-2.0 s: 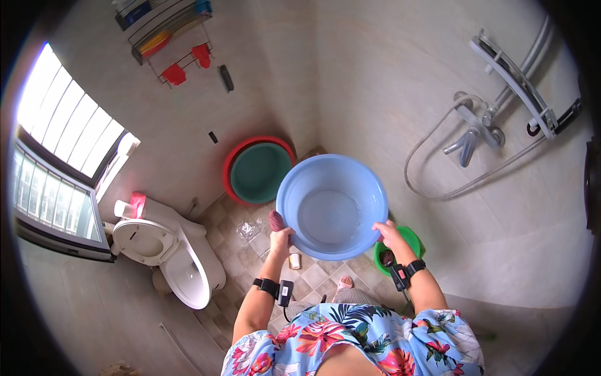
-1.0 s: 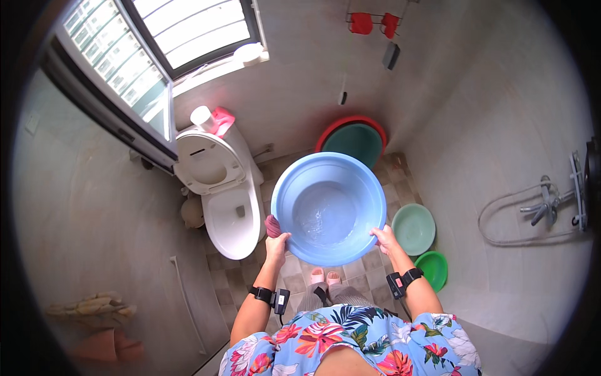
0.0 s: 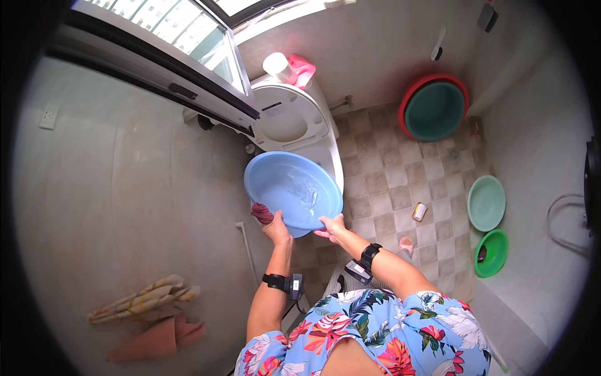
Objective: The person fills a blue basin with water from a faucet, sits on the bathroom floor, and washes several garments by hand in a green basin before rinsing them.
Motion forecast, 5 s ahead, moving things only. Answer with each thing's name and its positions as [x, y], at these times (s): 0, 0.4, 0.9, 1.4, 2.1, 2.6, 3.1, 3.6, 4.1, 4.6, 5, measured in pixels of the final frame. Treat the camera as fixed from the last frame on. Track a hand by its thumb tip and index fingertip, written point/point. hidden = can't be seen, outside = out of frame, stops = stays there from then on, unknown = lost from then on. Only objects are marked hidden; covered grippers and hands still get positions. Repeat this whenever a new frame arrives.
blue plastic basin: [293, 193] [274, 192] [271, 188] [382, 179] [521, 254] [529, 240] [532, 238] [531, 241] [522, 251] [517, 248] [508, 249]
small maroon cloth: [262, 213] [270, 190] [287, 187] [361, 189] [506, 223] [520, 217] [523, 216] [521, 227] [510, 244] [504, 242] [495, 244]
left hand: [279, 210]/[271, 207] [282, 196]/[276, 192] [296, 196]/[291, 191] [378, 197]/[367, 180] [511, 232]/[509, 231] [524, 227]/[522, 227] [527, 224]/[525, 225] [526, 233]/[524, 234] [516, 246]/[514, 247] [510, 246]/[508, 247] [502, 247]/[500, 248]
right hand: [319, 217]/[327, 214] [313, 214]/[310, 219] [309, 217]/[309, 220] [397, 216]/[394, 216] [543, 268]/[541, 265] [577, 249]/[574, 245] unknown

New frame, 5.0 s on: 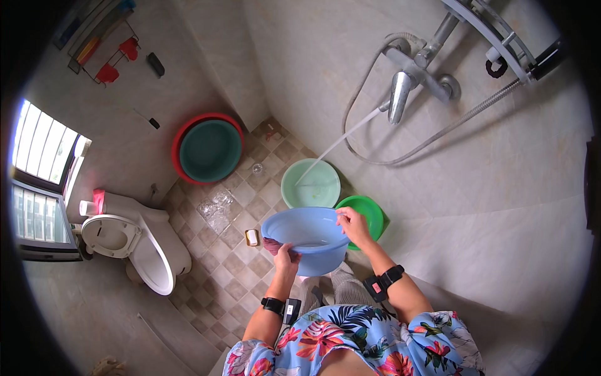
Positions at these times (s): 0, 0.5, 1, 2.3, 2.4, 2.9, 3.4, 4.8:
blue plastic basin: [306, 238] [300, 245] [296, 249] [291, 246] [290, 246] [274, 249] [280, 245] [278, 243]
small maroon cloth: [272, 246] [265, 252] [261, 254] [258, 252] [258, 252] [260, 251] [271, 249] [302, 249]
left hand: [289, 242]/[289, 245] [281, 247]/[282, 250] [278, 250]/[278, 253] [276, 247]/[274, 250] [275, 245]/[274, 248] [273, 251]/[272, 251] [282, 255]/[279, 249] [271, 252]/[269, 256]
right hand: [339, 217]/[337, 212] [322, 239]/[320, 235] [317, 247]/[315, 244] [313, 247]/[311, 245] [311, 247]/[311, 245] [281, 258]/[287, 248] [268, 256]/[275, 248] [299, 243]/[301, 243]

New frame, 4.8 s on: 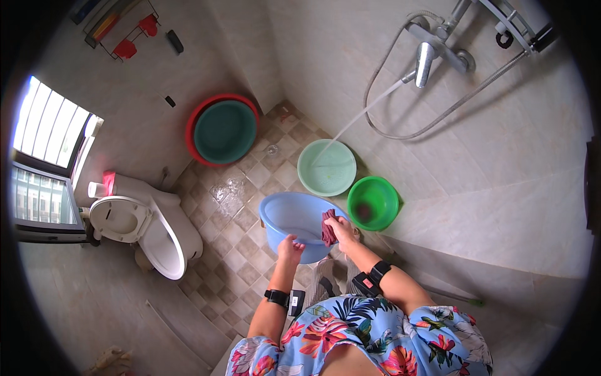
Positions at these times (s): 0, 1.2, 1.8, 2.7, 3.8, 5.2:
blue plastic basin: [301, 224] [291, 221] [319, 181] [345, 151] [344, 146] [330, 145]
small maroon cloth: [329, 227] [314, 225] [349, 205] [389, 184] [383, 178] [382, 179]
left hand: [294, 234]/[291, 238] [285, 231]/[284, 233] [305, 198]/[303, 201] [325, 175]/[320, 177] [329, 178]/[326, 181] [321, 176]/[319, 177]
right hand: [326, 220]/[327, 221] [305, 222]/[309, 221] [339, 201]/[344, 200] [381, 174]/[386, 179] [371, 170]/[378, 171] [377, 172]/[379, 173]

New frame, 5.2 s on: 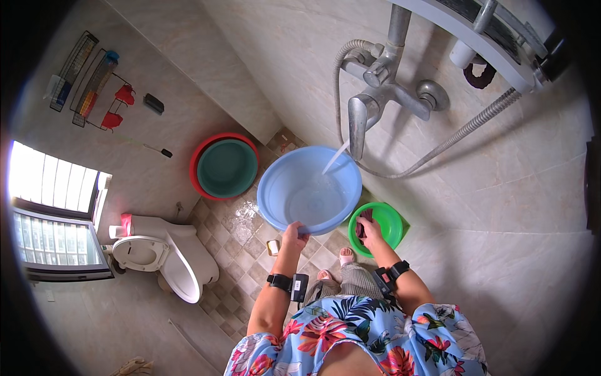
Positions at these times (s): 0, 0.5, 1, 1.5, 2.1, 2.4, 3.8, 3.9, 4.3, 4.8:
blue plastic basin: [309, 190] [316, 194] [317, 200] [320, 198] [319, 196] [320, 197] [324, 195] [324, 195] stops
small maroon cloth: [363, 223] [365, 223] [365, 224] [368, 221] [368, 221] [368, 221] [371, 220] [371, 220] [372, 221] [376, 211]
left hand: [301, 223]/[300, 223] [305, 224]/[304, 226] [307, 225]/[307, 228] [309, 223]/[309, 226] [308, 221]/[309, 224] [309, 221]/[309, 224] [311, 217]/[312, 222] [310, 217]/[312, 222] [311, 217]/[312, 221] [305, 220]/[303, 220]
right hand: [358, 216]/[361, 216] [362, 216]/[364, 216] [362, 217]/[364, 217] [364, 215]/[366, 215] [365, 215]/[367, 214] [365, 214]/[367, 213] [369, 214]/[370, 213] [369, 213]/[370, 214] [371, 212]/[372, 213] [374, 205]/[375, 202]

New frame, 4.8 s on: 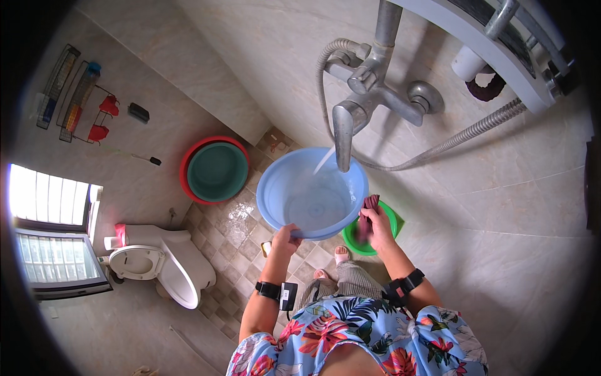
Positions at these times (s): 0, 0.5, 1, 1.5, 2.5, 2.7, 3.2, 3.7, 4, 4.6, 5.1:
blue plastic basin: [312, 194] [310, 191] [311, 193] [314, 193] [314, 200] [307, 207] [262, 234] [248, 242] [253, 234] [262, 221] [264, 220]
small maroon cloth: [367, 214] [378, 192] [370, 191] [349, 197] [360, 191] [364, 205] [315, 266] [289, 267] [286, 253] [291, 233] [292, 233]
left hand: [295, 225]/[293, 225] [293, 228]/[288, 227] [291, 232]/[286, 231] [291, 233]/[288, 231] [292, 240]/[291, 235] [287, 244]/[285, 240] [252, 264]/[255, 260] [240, 268]/[242, 266] [249, 262]/[251, 258] [259, 243]/[260, 240] [262, 243]/[262, 239]
right hand: [364, 208]/[366, 206] [364, 195]/[373, 186] [351, 201]/[360, 180] [333, 203]/[338, 176] [347, 196]/[355, 179] [350, 210]/[362, 197] [307, 244]/[314, 243] [282, 257]/[286, 253] [280, 244]/[283, 239] [284, 227]/[286, 220] [285, 227]/[287, 221]

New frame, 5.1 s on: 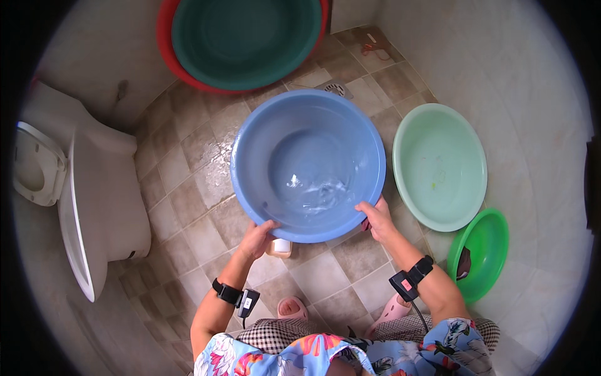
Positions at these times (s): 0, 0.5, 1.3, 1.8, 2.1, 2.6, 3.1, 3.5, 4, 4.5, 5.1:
small maroon cloth: [365, 224] [394, 224] [420, 232] [397, 241] [388, 258] [374, 272] stops
pale green plastic basin: [439, 167] [439, 167] [439, 167] [421, 190] [409, 206] [376, 236] stops
dark maroon garment: [463, 263] [463, 263] [463, 263] [463, 263] [463, 263] [463, 263] [463, 263] [443, 269] [404, 239] [369, 224] [375, 234]
left hand: [277, 222]/[279, 212] [291, 185]/[297, 169] [407, 228]/[409, 211] [379, 255]/[383, 240] [382, 274]/[372, 262] [366, 303]/[354, 296] [408, 274]/[405, 268] [403, 272]/[400, 266] [343, 224]/[341, 215] [342, 235]/[333, 215] [346, 227]/[355, 227]
right hand: [357, 203]/[360, 190] [382, 228]/[385, 212] [419, 241]/[425, 223] [401, 249]/[401, 235] [392, 266]/[392, 254] [382, 282]/[380, 269] [434, 247]/[435, 240] [436, 266]/[438, 259] [405, 247]/[397, 226] [368, 248]/[366, 224] [360, 248]/[363, 240]

